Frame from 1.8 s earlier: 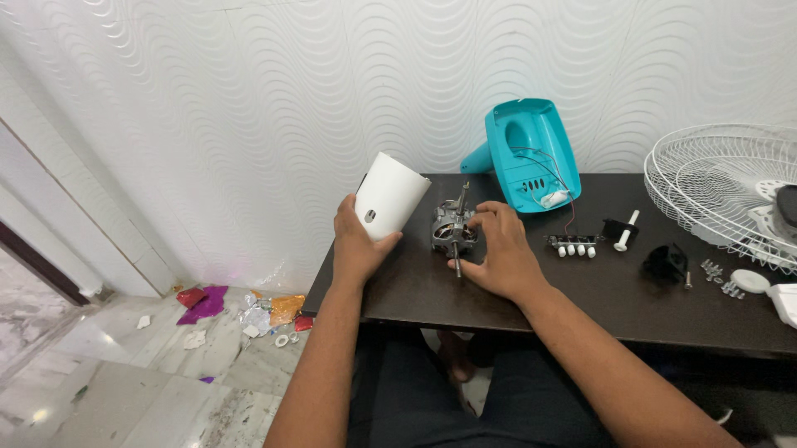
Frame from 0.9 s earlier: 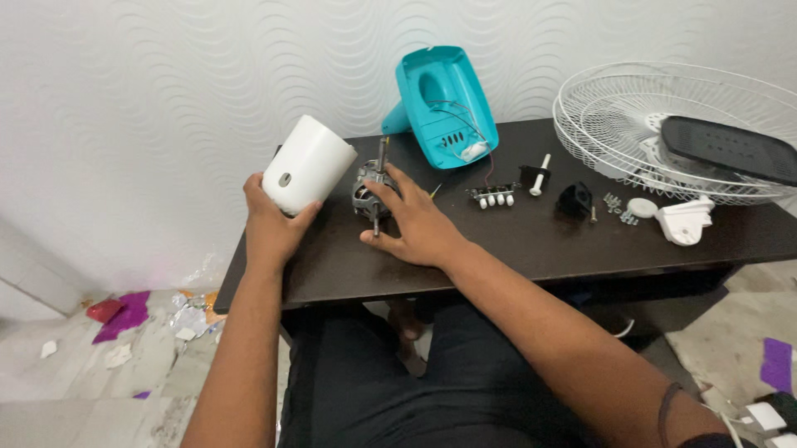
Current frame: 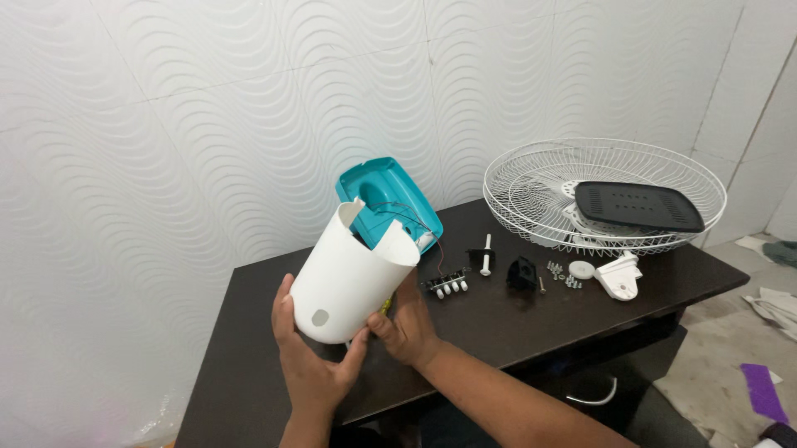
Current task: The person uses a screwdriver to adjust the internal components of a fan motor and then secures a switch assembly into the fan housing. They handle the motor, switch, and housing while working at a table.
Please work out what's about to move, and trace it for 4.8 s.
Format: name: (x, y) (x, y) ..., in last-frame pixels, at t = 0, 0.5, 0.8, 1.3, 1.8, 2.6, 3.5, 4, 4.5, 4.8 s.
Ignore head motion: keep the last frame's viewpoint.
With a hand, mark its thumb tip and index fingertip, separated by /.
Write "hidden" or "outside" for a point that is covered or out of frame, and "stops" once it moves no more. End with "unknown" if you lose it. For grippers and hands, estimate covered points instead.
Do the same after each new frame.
white cylindrical motor cover: (354, 274) (409, 239) (514, 167) (523, 177) (511, 194) (512, 202) stops
metal fan motor: (333, 305) (339, 303) (336, 305) (328, 299) (319, 299) (294, 302) (288, 301) (283, 302) (285, 294) (288, 297)
teal fan base housing: (389, 199) (389, 199) (389, 199) (389, 199) (389, 199) (383, 216) (361, 255) stops
left hand: (362, 330)/(284, 296) (372, 327)/(314, 280) (364, 329)/(320, 281) (344, 329)/(343, 303) (330, 332)/(326, 289) (292, 331)/(282, 298) (299, 322)/(287, 301) (299, 320)/(288, 301) (312, 315)/(306, 298) (387, 337)/(388, 318)
right hand: (370, 320)/(388, 249) (398, 283)/(452, 232) (496, 189)/(567, 173) (521, 190)/(572, 156) (481, 197)/(504, 163) (375, 277)/(384, 268) (444, 400)/(449, 399) unknown

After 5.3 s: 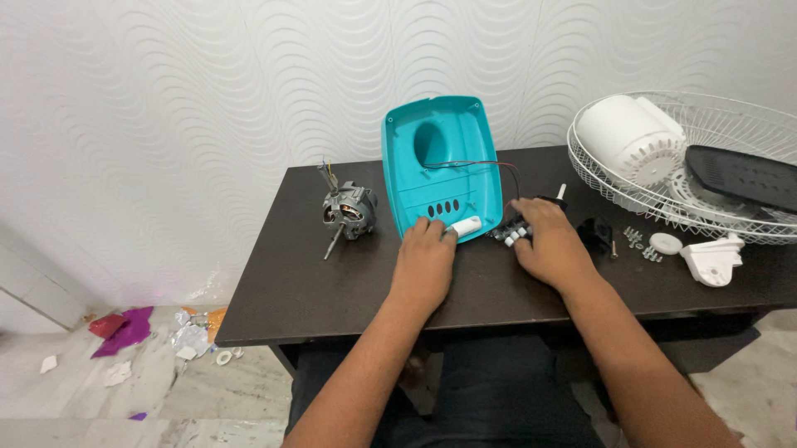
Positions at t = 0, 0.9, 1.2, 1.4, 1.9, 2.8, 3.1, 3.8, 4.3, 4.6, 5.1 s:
black push-button switch assembly: (514, 231) (518, 222) (493, 203) (471, 195) (455, 211) (443, 206) (445, 209) (443, 209) (439, 210) (439, 212) (449, 198)
small white capacitor: (466, 227) (397, 262) stops
left hand: (446, 248)/(454, 231) (375, 238)/(360, 230) (401, 227)/(376, 208) (420, 205)/(374, 176) (409, 200)/(405, 186) (428, 220)/(409, 188) (427, 218)/(408, 187) (412, 200)/(406, 188) (412, 203)/(408, 191) (411, 203)/(405, 189) (416, 199)/(408, 183)
right hand: (520, 235)/(516, 202) (520, 234)/(515, 206) (494, 220)/(498, 194) (474, 210)/(479, 185) (467, 215)/(457, 193) (460, 215)/(456, 177) (500, 185)/(509, 162) (471, 205)/(481, 190) (447, 222)/(442, 199) (452, 220)/(444, 197) (460, 209)/(450, 189)

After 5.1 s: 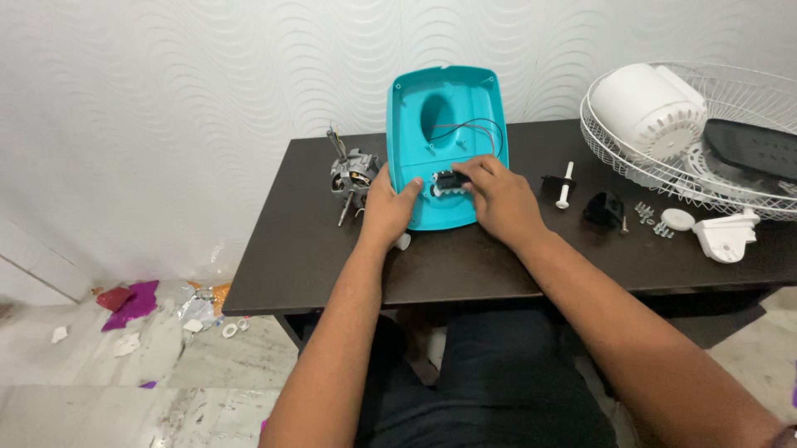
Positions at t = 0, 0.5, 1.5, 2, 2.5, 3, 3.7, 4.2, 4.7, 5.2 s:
teal fan base housing: (446, 147) (447, 152) (445, 153) (442, 149) (418, 125) (427, 130) (431, 130) (439, 135) (444, 137) (446, 138)
black push-button switch assembly: (453, 180) (449, 193) (452, 190) (453, 186) (437, 160) (445, 167) (449, 169) (454, 173) stops
yellow screwdriver: hidden hidden hidden hidden (429, 219) (454, 215) (475, 207) hidden hidden hidden
left hand: (419, 181)/(411, 166) (422, 184)/(412, 168) (432, 194)/(415, 168) (430, 191)/(413, 164) (414, 175)/(402, 159) (420, 177)/(404, 156) (425, 179)/(410, 157) (429, 181)/(414, 159) stops
right hand: (464, 191)/(454, 171) (461, 203)/(456, 179) (494, 181)/(512, 139) (478, 185)/(496, 154) (515, 162)/(499, 158) (471, 220)/(448, 208) (544, 328)/(534, 309) (635, 260)/(644, 238) (635, 250)/(644, 228) (646, 269)/(658, 252)

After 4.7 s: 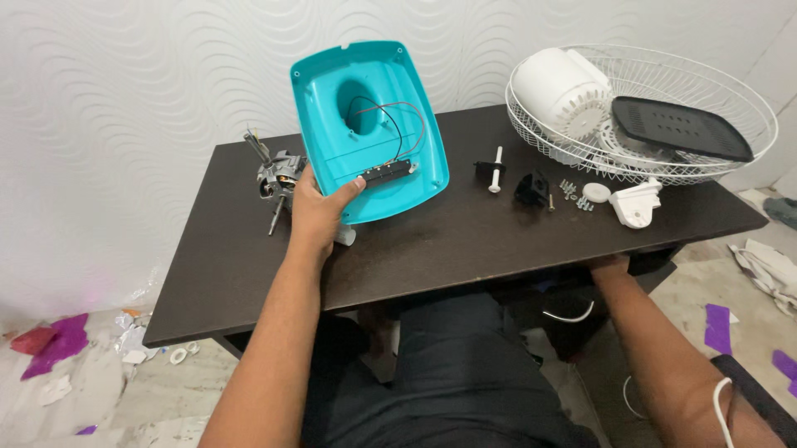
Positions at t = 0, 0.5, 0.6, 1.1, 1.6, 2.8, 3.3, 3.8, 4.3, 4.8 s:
teal fan base housing: (370, 132) (372, 133) (373, 134) (374, 133) (375, 136) (376, 137) (381, 141) stops
black push-button switch assembly: (386, 172) (386, 174) (387, 174) (388, 176) (389, 178) (388, 180) (391, 185) stops
blue patterned cloth: hidden hidden hidden hidden (589, 280) (545, 311) stops
black fabric with straps: hidden hidden hidden hidden (581, 319) (580, 371) (414, 429) (345, 416) (420, 405) (374, 411)
right hand: (567, 224)/(572, 203) (578, 241)/(586, 224) (575, 239)/(586, 220) (572, 228)/(589, 209) (606, 284)/(603, 284) (567, 340)/(562, 321) (400, 421)/(380, 409) (306, 435)/(294, 430) (404, 377)/(393, 338) (413, 426)/(388, 368)

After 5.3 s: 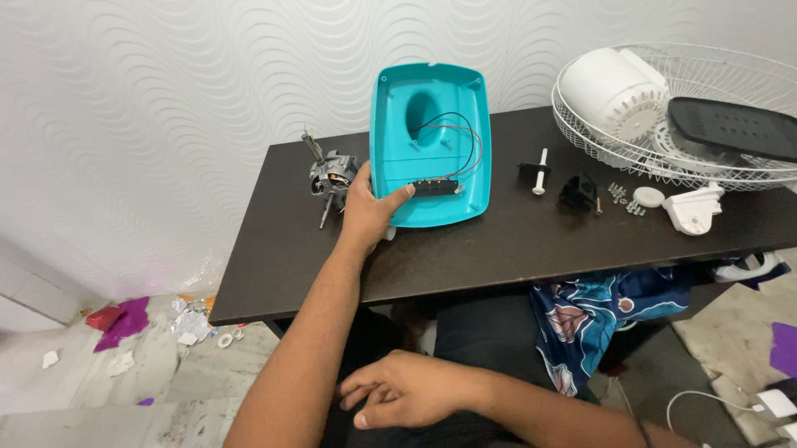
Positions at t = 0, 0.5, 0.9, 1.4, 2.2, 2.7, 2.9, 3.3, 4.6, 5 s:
small metal screw: hidden hidden hidden hidden hidden hidden hidden (644, 206) (463, 188) (458, 186)
right hand: (366, 424)/(342, 395) (414, 337)/(407, 338) (485, 213)/(484, 209) (562, 212)/(564, 211) (656, 210)/(658, 200) (669, 213)/(667, 202) (666, 209)/(667, 200) (646, 209)/(655, 201) (466, 195)/(467, 183) (460, 193)/(464, 182)

